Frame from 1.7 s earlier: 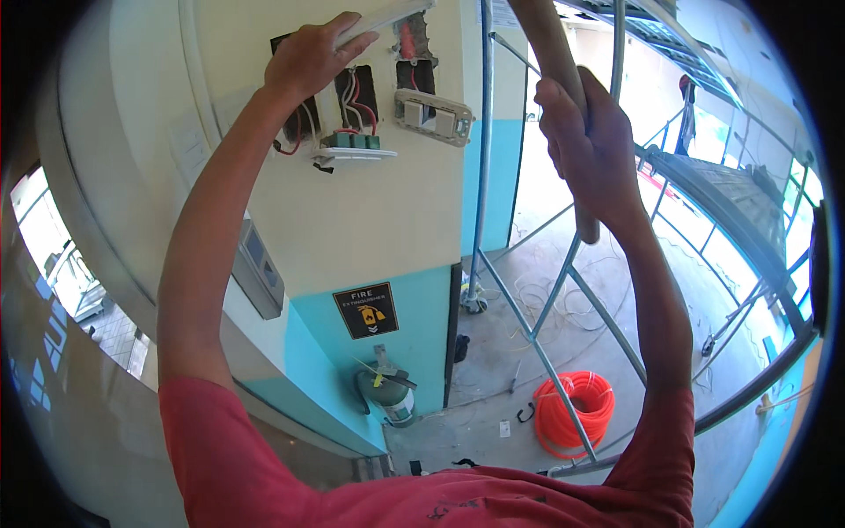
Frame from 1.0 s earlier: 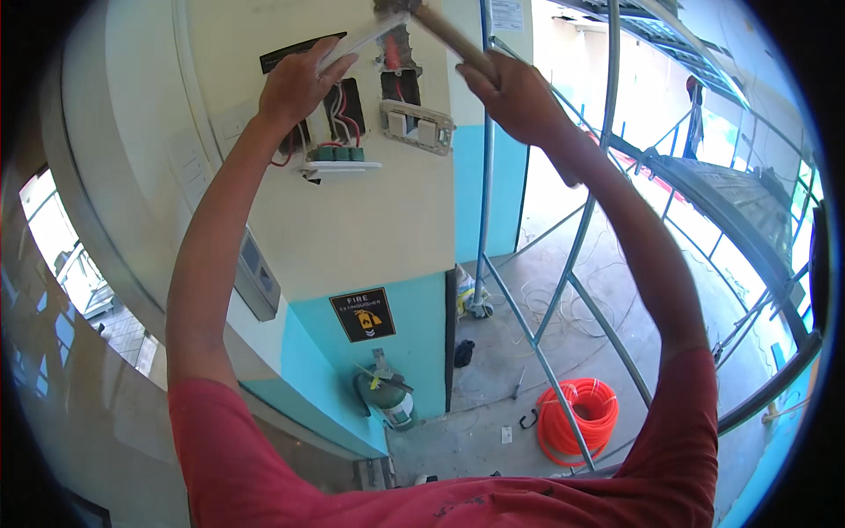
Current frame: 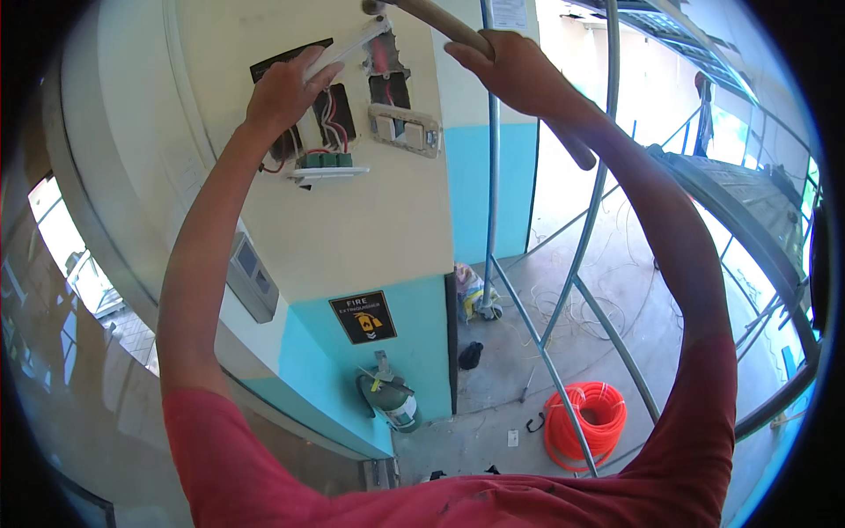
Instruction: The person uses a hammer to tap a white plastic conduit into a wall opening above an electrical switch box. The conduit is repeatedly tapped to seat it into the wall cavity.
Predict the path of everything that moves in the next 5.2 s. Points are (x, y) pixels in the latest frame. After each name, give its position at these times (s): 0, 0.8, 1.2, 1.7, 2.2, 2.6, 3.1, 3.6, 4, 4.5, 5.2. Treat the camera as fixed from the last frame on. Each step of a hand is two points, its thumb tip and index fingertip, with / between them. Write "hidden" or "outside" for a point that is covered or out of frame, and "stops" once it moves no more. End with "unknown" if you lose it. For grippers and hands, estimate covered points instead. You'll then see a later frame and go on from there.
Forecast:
claw hammer with wooden handle: (469, 40) (483, 44) (571, 152) (627, 307) (616, 210) (498, 41) (467, 12) (581, 298) (573, 463) (545, 284) (491, 55)
white plastic conduit piece: (333, 55) (331, 50) (331, 57) (318, 21) (322, 51) (320, 52) (319, 58) (325, 47) (295, 42) (307, 30) (322, 48)
left hand: (338, 64)/(321, 49) (340, 64)/(324, 45) (336, 68)/(321, 46) (318, 15)/(297, 14) (332, 58)/(316, 40) (325, 63)/(315, 40) (330, 66)/(317, 49) (344, 55)/(322, 61) (314, 48)/(292, 53) (328, 36)/(294, 47) (333, 56)/(299, 55)
right hand: (447, 51)/(473, 51) (471, 61)/(496, 69) (561, 166)/(576, 190) (617, 332)/(621, 337) (611, 262)/(600, 238) (494, 85)/(507, 67) (445, 27)/(470, 42) (575, 307)/(574, 317) (569, 456)/(566, 459) (545, 323)/(541, 302) (477, 77)/(489, 102)

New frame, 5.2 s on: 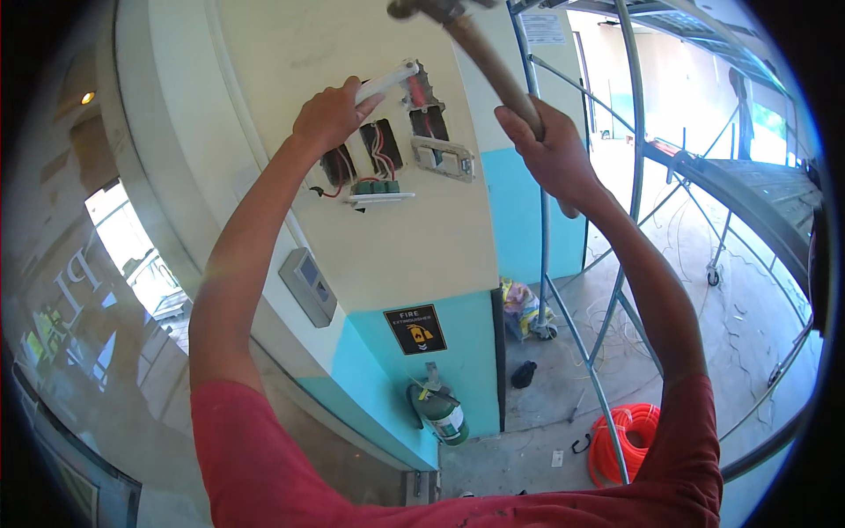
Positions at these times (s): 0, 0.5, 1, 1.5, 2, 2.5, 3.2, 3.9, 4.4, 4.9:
claw hammer with wooden handle: (508, 90) (545, 53) (552, 67) (564, 71) (524, 79) (598, 124) (508, 106) (598, 77) (557, 65) (620, 58)
white plastic conduit piece: (370, 88) (365, 82) (378, 86) (365, 79) (374, 86) (390, 86) (380, 84) (368, 74) stops
right hand: (496, 113)/(514, 132) (510, 83)/(518, 94) (510, 108)/(517, 123) (531, 100)/(545, 129) (505, 108)/(520, 120) (531, 129)/(532, 136) (498, 129)/(515, 148) (530, 106)/(553, 140) (505, 102)/(528, 129) (520, 76)/(537, 95)

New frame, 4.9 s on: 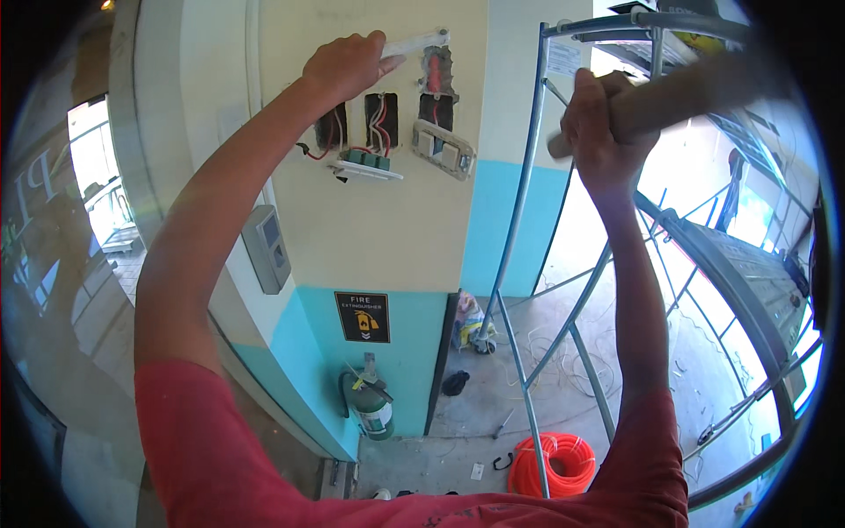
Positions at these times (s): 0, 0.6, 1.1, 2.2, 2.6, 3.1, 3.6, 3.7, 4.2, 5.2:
claw hammer with wooden handle: (654, 106) (541, 91) (540, 96) (528, 107) (543, 99) (523, 110) (594, 402) (580, 435) (548, 473) (525, 75)
white plastic conduit piece: (395, 49) (404, 46) (413, 43) (400, 45) (417, 43) (391, 46) (389, 59) (390, 59) (380, 44) (385, 47)
left hand: (401, 57)/(369, 50) (407, 55)/(375, 47) (407, 55)/(376, 43) (403, 58)/(369, 51) (408, 58)/(374, 51) (388, 57)/(361, 48) (387, 70)/(369, 57) (397, 72)/(376, 60) (392, 46)/(348, 60) (397, 58)/(361, 55)
right hand: (554, 89)/(563, 112) (524, 114)/(531, 132) (519, 114)/(526, 134) (505, 139)/(513, 149) (526, 129)/(533, 143) (518, 126)/(522, 133) (560, 409)/(561, 421) (557, 446)/(558, 451) (537, 475)/(539, 481) (504, 80)/(511, 102)

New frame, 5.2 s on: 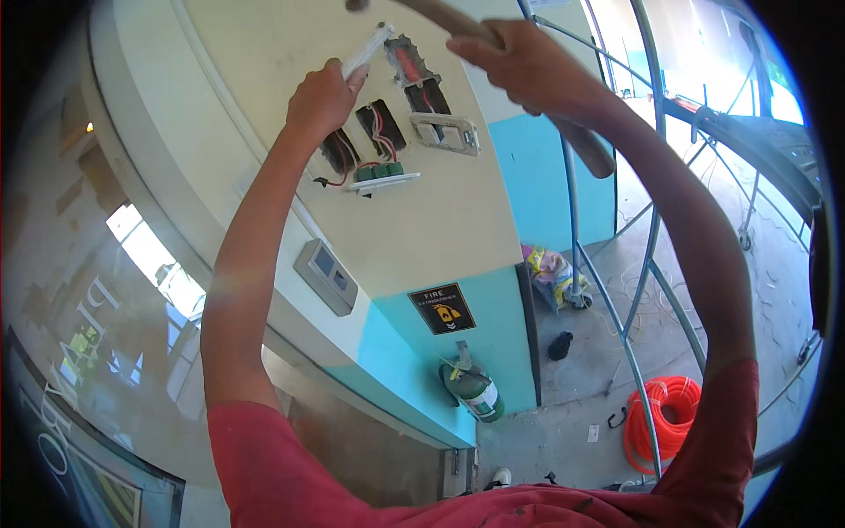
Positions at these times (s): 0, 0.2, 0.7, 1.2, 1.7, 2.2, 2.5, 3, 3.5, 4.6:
claw hammer with wooden handle: (475, 33) (552, 22) (545, 23) (521, 33) (578, 91) (621, 138) (589, 115) (499, 74) (631, 253) (516, 55)
white plastic conduit piece: (351, 63) (357, 62) (358, 60) (360, 60) (368, 84) (351, 64) (355, 71) (359, 64) (359, 79) (355, 76)
left hand: (365, 69)/(335, 80) (370, 67)/(340, 80) (372, 64)/(344, 76) (373, 65)/(344, 77) (368, 92)/(341, 92) (367, 65)/(346, 80) (371, 72)/(347, 73) (378, 63)/(356, 70) (382, 72)/(359, 97) (393, 58)/(360, 81)
right hand: (455, 50)/(480, 66) outside/(484, 15) outside/(477, 1) (452, 32)/(483, 43) (550, 112)/(576, 137) (607, 163)/(620, 189) (571, 146)/(589, 149) (488, 92)/(512, 106) (618, 279)/(629, 286) (462, 4)/(491, 27)

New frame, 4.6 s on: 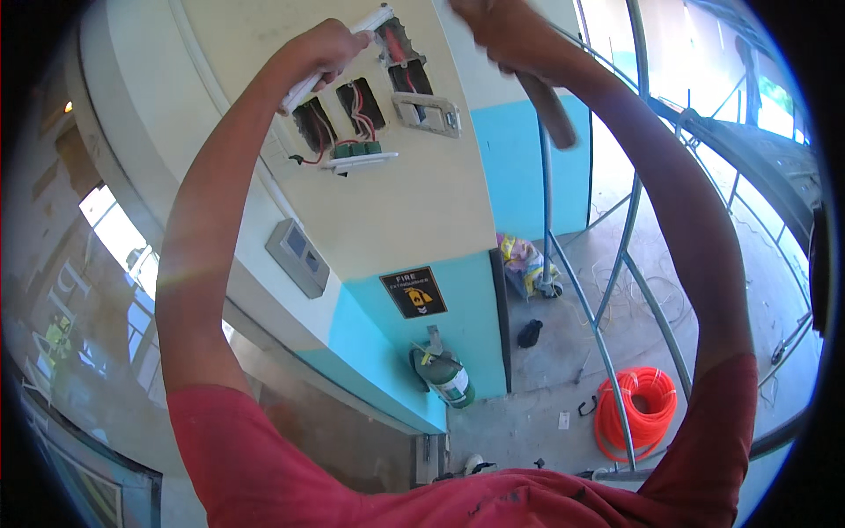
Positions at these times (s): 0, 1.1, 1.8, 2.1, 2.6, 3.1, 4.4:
claw hammer with wooden handle: (502, 40) (453, 106) (486, 67) (456, 102) (449, 119) (544, 203) (503, 54)
white plastic conduit piece: (335, 54) (340, 47) (339, 56) (343, 55) (343, 60) (330, 63) (340, 73)
left hand: (375, 38)/(339, 60) (355, 53)/(322, 55) (352, 64)/(322, 69) (355, 64)/(326, 66) (357, 65)/(331, 67) (344, 67)/(320, 80) (348, 84)/(324, 75)
right hand: outside/(479, 12) (440, 95)/(455, 103) (440, 87)/(457, 103) (426, 100)/(447, 123) (423, 122)/(448, 142) (532, 213)/(534, 228) (459, 84)/(477, 85)

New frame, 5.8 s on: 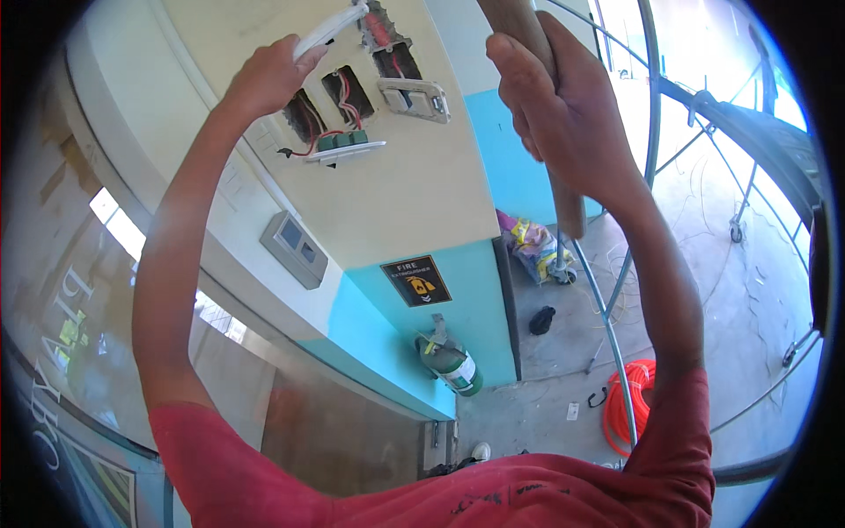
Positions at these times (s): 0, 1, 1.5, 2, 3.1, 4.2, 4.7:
claw hammer with wooden handle: (528, 46) (467, 42) (506, 13) (469, 31) (599, 7) (498, 34) (533, 65)
white plastic conduit piece: (312, 42) (331, 62) (319, 51) (327, 39) (326, 46) (334, 52) (337, 53)
left hand: (327, 48)/(298, 59) (332, 74)/(308, 72) (331, 58)/(307, 65) (337, 46)/(311, 55) (329, 60)/(302, 59) (322, 68)/(306, 62) (335, 70)/(313, 62)
right hand: (494, 49)/(504, 60) (460, 60)/(483, 61) (481, 33)/(509, 42) (444, 27)/(471, 47) outside (463, 28)/(485, 55) (507, 59)/(526, 88)

